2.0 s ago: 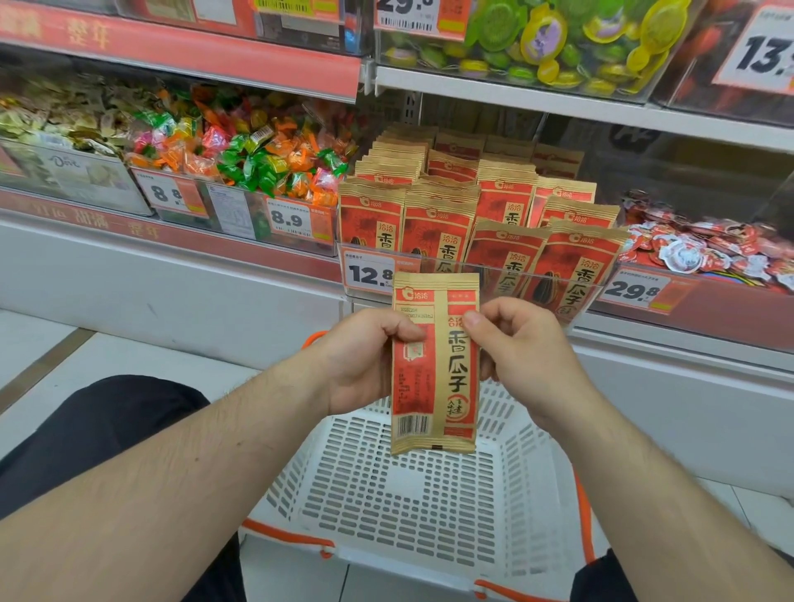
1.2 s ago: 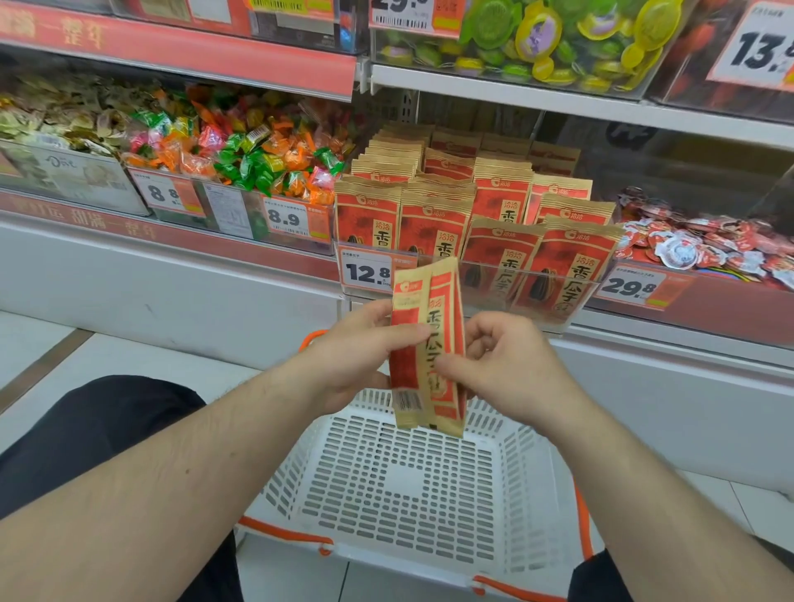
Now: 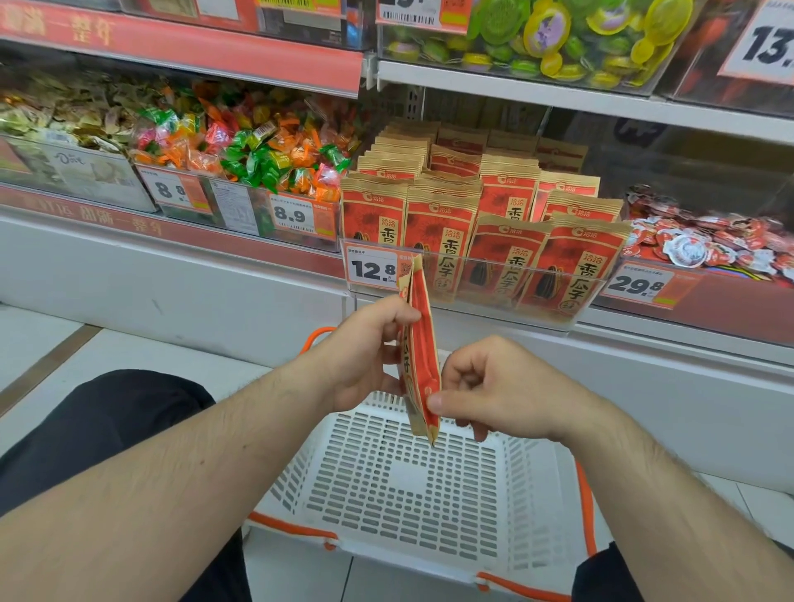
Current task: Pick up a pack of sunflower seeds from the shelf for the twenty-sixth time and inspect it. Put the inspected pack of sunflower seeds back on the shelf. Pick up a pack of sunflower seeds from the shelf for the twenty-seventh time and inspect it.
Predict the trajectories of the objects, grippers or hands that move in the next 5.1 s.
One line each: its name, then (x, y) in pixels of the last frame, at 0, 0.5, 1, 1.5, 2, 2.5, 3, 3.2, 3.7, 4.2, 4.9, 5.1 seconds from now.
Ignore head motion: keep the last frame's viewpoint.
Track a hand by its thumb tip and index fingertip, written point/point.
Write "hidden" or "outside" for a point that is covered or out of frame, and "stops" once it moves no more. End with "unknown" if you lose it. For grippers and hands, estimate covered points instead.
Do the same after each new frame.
red and tan sunflower seed pack: (419, 349) (419, 351) (421, 349) (461, 330) (600, 124) (533, 161) (509, 206) stops
red and tan sunflower seed pack: (502, 258) (502, 258) (502, 258) (502, 258) (502, 258) (502, 258) (502, 258) (502, 258) (506, 261) (541, 142) (454, 310) (448, 336)
left hand: (419, 319)/(429, 334) (417, 319)/(426, 330) (427, 317)/(471, 342) (470, 279)/(490, 291) (479, 175)/(492, 168) (499, 226)/(511, 224) (498, 221)/(512, 214) (482, 237)/(498, 227) (468, 255)/(490, 234) (488, 247)/(500, 204) (451, 230)/(465, 237) (432, 264)/(447, 267)
right hand: (425, 399)/(453, 411) (432, 401)/(448, 416) (409, 370)/(424, 337) (480, 300)/(477, 303) (629, 116)/(630, 112) (544, 154)/(549, 147) (515, 178)/(516, 180) (524, 169)/(516, 166) (509, 218)/(506, 230) (571, 92)/(575, 120) (472, 241)/(478, 259) (480, 266)/(485, 285)

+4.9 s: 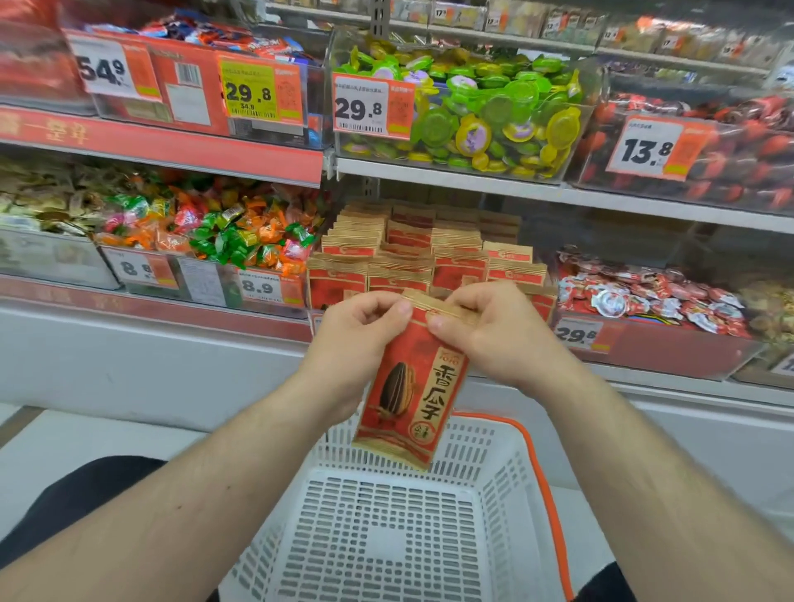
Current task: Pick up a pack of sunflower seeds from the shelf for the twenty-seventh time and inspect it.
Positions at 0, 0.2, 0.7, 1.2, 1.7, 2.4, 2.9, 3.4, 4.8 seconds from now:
red and tan sunflower seed pack: (414, 380) (410, 403) (410, 415) (418, 405) (416, 386) (407, 376) (397, 409) (407, 428) (373, 406)
left hand: (407, 307)/(419, 314) (393, 336)/(406, 338) (388, 349)/(401, 353) (399, 369)/(414, 360) (399, 368)/(413, 362) (391, 367)/(407, 365) (416, 409)/(417, 383) (407, 404)/(422, 418) (393, 389)/(399, 386)
right hand: (425, 317)/(432, 333) (435, 336)/(440, 354) (441, 341)/(430, 364) (441, 360)/(432, 371) (435, 386)/(423, 384) (431, 447)/(415, 381) (424, 378)/(416, 396) (425, 379)/(416, 404) (382, 447)/(401, 455)

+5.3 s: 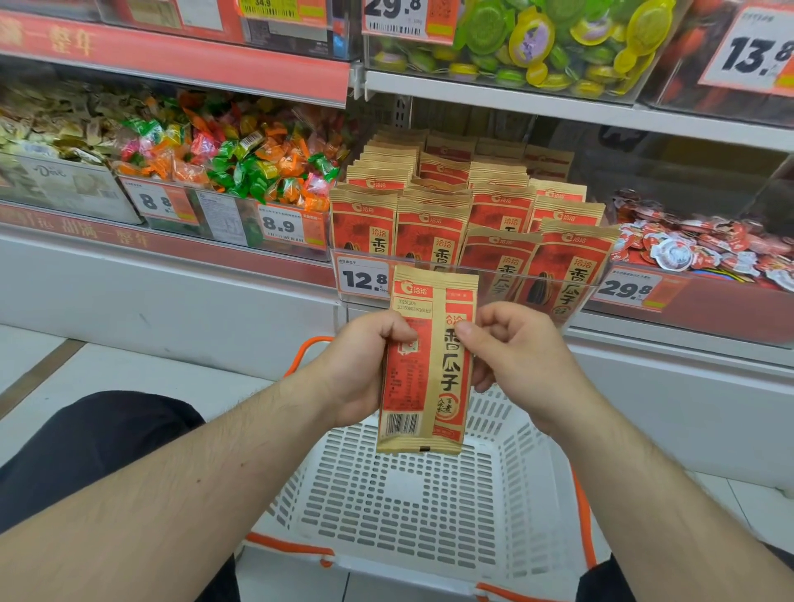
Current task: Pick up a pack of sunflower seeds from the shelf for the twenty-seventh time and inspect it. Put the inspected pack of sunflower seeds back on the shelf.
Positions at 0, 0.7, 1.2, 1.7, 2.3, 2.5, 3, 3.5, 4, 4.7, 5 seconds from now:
red and tan sunflower seed pack: (428, 360) (425, 336) (425, 336) (436, 372) (421, 349) (423, 346) (428, 346) (445, 348) (518, 254) (539, 161) (505, 206)
left hand: (418, 338)/(455, 325) (407, 300)/(430, 291) (427, 313)/(429, 308) (439, 370)/(455, 359) (422, 337)/(435, 339) (422, 336)/(433, 341) (423, 325)/(454, 335) (425, 313)/(457, 325) (431, 228)/(467, 248) (493, 231)/(486, 227) (489, 233)/(484, 230)
right hand: (458, 326)/(458, 336) (448, 358)/(443, 345) (430, 374)/(440, 352) (454, 321)/(449, 350) (427, 392)/(450, 410) (436, 395)/(451, 414) (436, 352)/(462, 376) (456, 338)/(462, 332) (536, 247)/(542, 243) (548, 156)/(551, 142) (514, 205)/(516, 189)

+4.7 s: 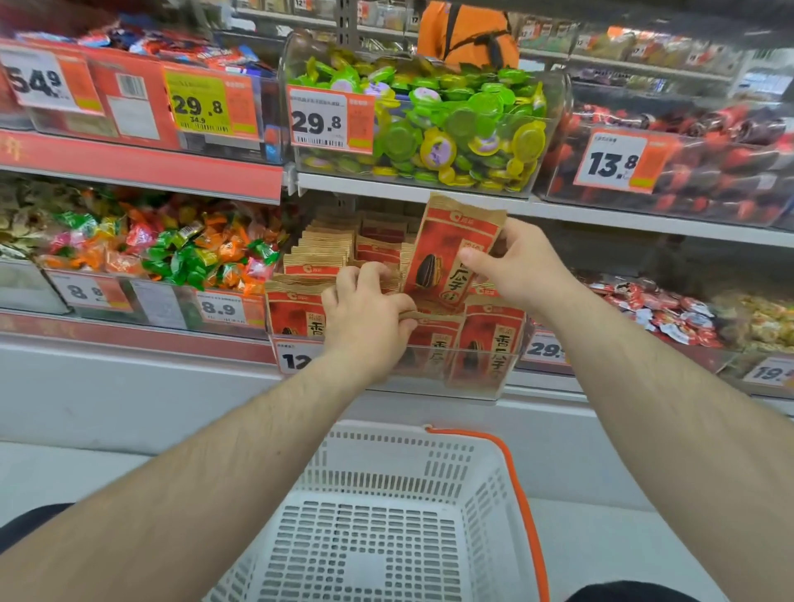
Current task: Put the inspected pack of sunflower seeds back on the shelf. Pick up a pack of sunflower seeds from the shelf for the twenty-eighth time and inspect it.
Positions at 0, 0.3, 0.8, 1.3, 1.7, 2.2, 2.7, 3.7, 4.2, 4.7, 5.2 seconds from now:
red and tan sunflower seed pack: (450, 254) (430, 289) (425, 291) (424, 313) stops
red and tan sunflower seed pack: (431, 346) (431, 346) (431, 346) (431, 350) (431, 300) (450, 303) (380, 450) (387, 438) (384, 410) (373, 428) (378, 489)
left hand: (419, 313)/(415, 307) (416, 315)/(414, 311) (415, 317)/(411, 312) (411, 319)/(411, 311) (406, 303)/(377, 259) (407, 303)/(388, 275) (351, 376)/(373, 378) (373, 410)/(391, 405) (365, 407)/(379, 398) (369, 416)/(375, 400) (402, 480)/(410, 448)
right hand: (458, 249)/(458, 239) (437, 287)/(438, 273) (435, 279)/(430, 284) (430, 313)/(416, 315) (446, 262)/(447, 259) (480, 248)/(481, 249) (418, 371)/(407, 391) (411, 400)/(405, 416) (402, 430)/(392, 426) (389, 485)/(390, 443) (397, 422)/(396, 449)

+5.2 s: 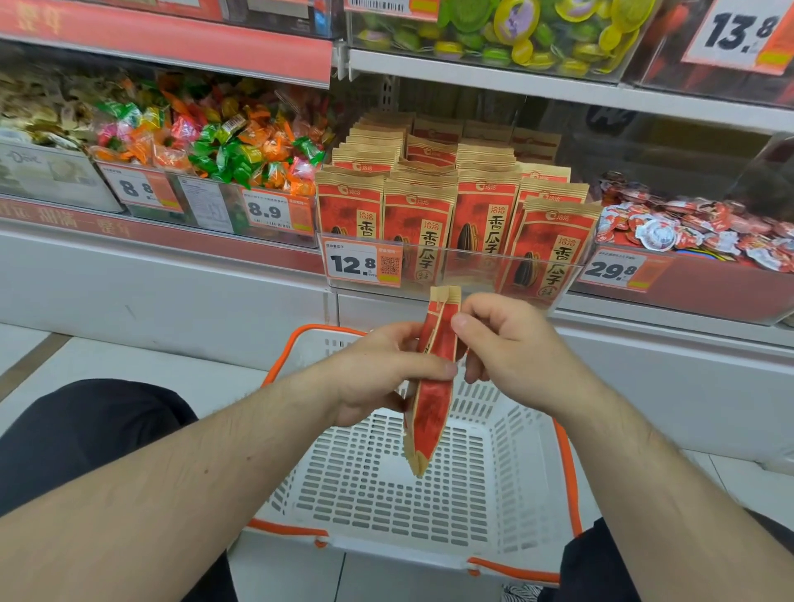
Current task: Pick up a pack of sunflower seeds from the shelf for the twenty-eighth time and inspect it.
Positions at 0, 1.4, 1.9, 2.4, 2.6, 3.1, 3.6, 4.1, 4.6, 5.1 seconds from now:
red and tan sunflower seed pack: (431, 379) (417, 337) (418, 343) (433, 344) (431, 345) (427, 339) (417, 360) (430, 376) (413, 351) (424, 351)
left hand: (457, 371)/(463, 347) (409, 299)/(412, 316) (405, 322)/(434, 313) (410, 295)/(433, 292) (407, 292)/(432, 291) (395, 286)/(421, 296) (434, 334)/(434, 327) (429, 351)/(448, 340) (410, 323)/(416, 325) (418, 327)/(444, 319)
right hand: (453, 317)/(452, 341) (437, 390)/(457, 406) (433, 329)/(458, 344) (464, 298)/(458, 329) (460, 299)/(454, 325) (441, 346)/(439, 352) (426, 332)/(431, 345) (440, 322)/(434, 346) (433, 391)/(440, 404) (422, 372)/(431, 339)

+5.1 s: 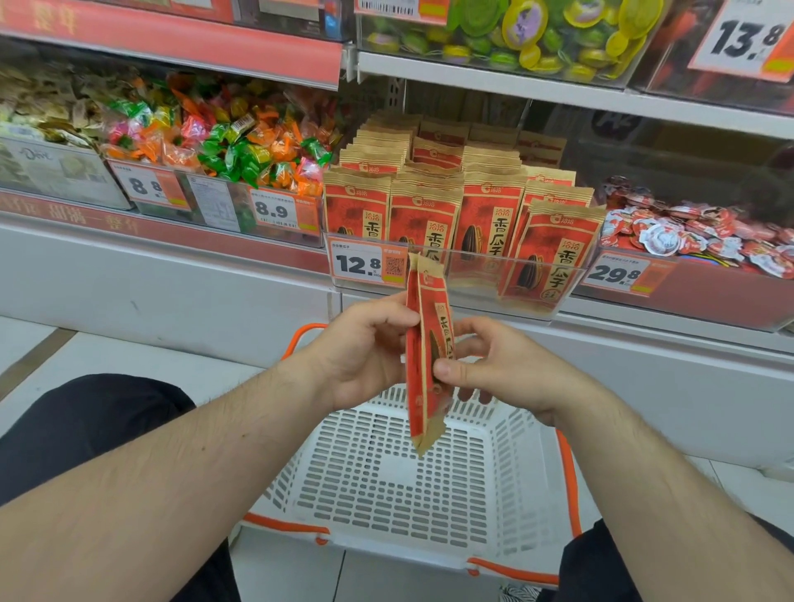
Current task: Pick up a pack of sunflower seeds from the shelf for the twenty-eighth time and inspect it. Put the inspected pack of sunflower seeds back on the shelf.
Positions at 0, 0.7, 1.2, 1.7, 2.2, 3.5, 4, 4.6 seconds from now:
red and tan sunflower seed pack: (428, 351) (474, 276) (516, 165) (489, 221) (496, 226) hidden hidden hidden
red and tan sunflower seed pack: (541, 149) (541, 149) (541, 149) (541, 149) (541, 149) (573, 158) (569, 188) (562, 168)
left hand: (423, 327)/(449, 319) (448, 255)/(468, 261) (438, 250)/(453, 252) (444, 251)/(455, 255) (505, 227)/(517, 216) (557, 224)/(540, 185) (568, 241)/(574, 145) (573, 240)/(549, 203)
right hand: (426, 371)/(435, 340) (494, 263)/(500, 243) (535, 147)/(533, 135) (492, 194)/(504, 180) (501, 183)/(519, 164) (551, 163)/(555, 167) (575, 156)/(564, 176) (571, 142)/(571, 189)

